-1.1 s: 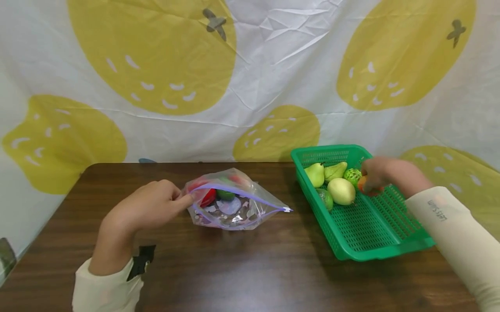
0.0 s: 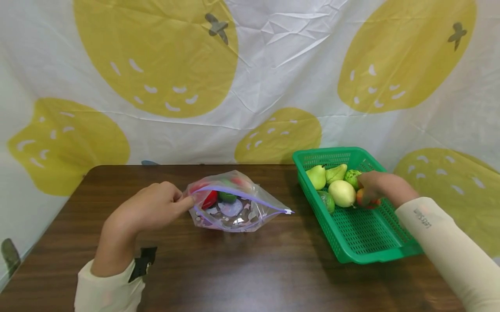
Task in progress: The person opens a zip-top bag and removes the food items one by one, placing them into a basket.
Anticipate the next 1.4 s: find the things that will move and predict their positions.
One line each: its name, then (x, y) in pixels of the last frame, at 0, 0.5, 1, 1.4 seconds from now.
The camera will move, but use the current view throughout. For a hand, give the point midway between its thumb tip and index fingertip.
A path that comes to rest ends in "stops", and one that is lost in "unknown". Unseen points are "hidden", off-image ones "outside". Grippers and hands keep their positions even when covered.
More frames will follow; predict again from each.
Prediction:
right hand: (352, 199) (351, 200) (348, 197) (342, 165)

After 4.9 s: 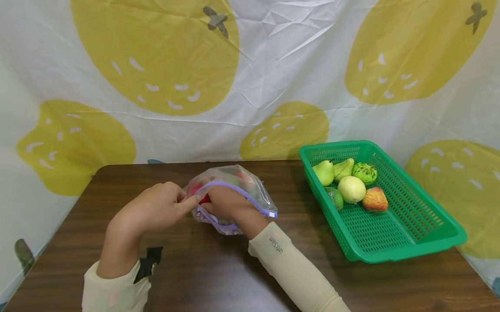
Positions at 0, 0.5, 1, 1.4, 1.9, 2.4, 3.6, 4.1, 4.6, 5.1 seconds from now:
clear zip-top bag with purple seal: (233, 196) (233, 196) (233, 195) (234, 194) (234, 194) (233, 193) (218, 188) (219, 192) (228, 196) (229, 195)
red bell pepper: (202, 193) (204, 197) (206, 199) (210, 201) (211, 201) (213, 202) (222, 213) (240, 210) (258, 190) (268, 181)
right hand: (201, 201) (199, 197) (202, 200) (205, 199) (206, 200) (212, 202) (221, 205) (236, 200) (252, 186) (262, 181)

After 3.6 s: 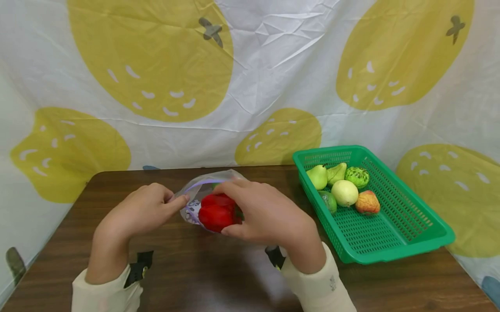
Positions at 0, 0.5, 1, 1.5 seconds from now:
clear zip-top bag with purple seal: (214, 192) (215, 196) (224, 200) (224, 199)
red bell pepper: (217, 212) (232, 208) (248, 190) (260, 184)
right hand: (216, 209) (231, 204) (247, 190) (257, 184)

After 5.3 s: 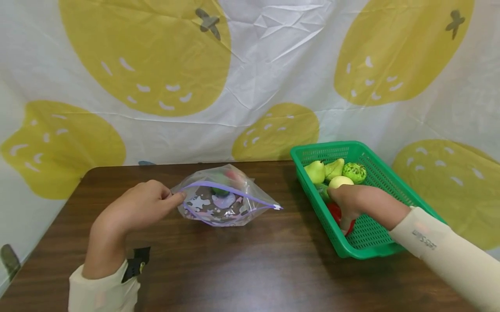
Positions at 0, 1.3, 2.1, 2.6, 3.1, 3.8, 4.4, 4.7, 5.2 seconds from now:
left hand: (176, 200) (176, 200) (179, 200) (183, 202) (191, 205) (190, 205) (190, 204) (189, 204) (187, 202)
right hand: (327, 214) (263, 213) (209, 194) (211, 193) (213, 198) (214, 187) (216, 188) (216, 190) (222, 189)

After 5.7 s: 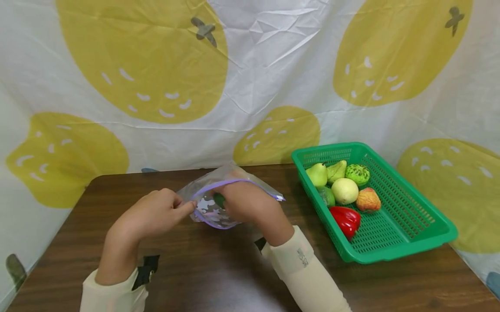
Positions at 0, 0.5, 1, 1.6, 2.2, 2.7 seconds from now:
dark green avocado: (221, 200) (220, 205) (224, 208) (234, 206) (254, 189) (273, 183)
right hand: (221, 198) (215, 198) (218, 203) (227, 201) (243, 184) (261, 180)

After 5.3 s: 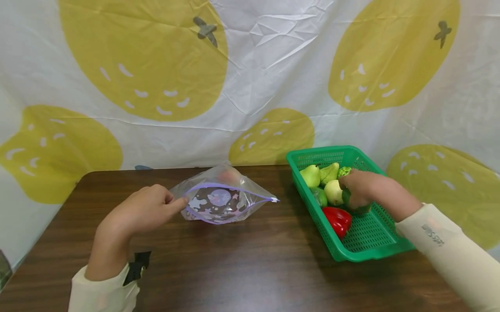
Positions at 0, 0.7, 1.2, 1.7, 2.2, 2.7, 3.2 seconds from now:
dark green avocado: (350, 198) (355, 211) (356, 216) (355, 217) (355, 218) (353, 217) hidden
right hand: (338, 195) (340, 205) (337, 206) (336, 207) (335, 203) (330, 196) (296, 196)

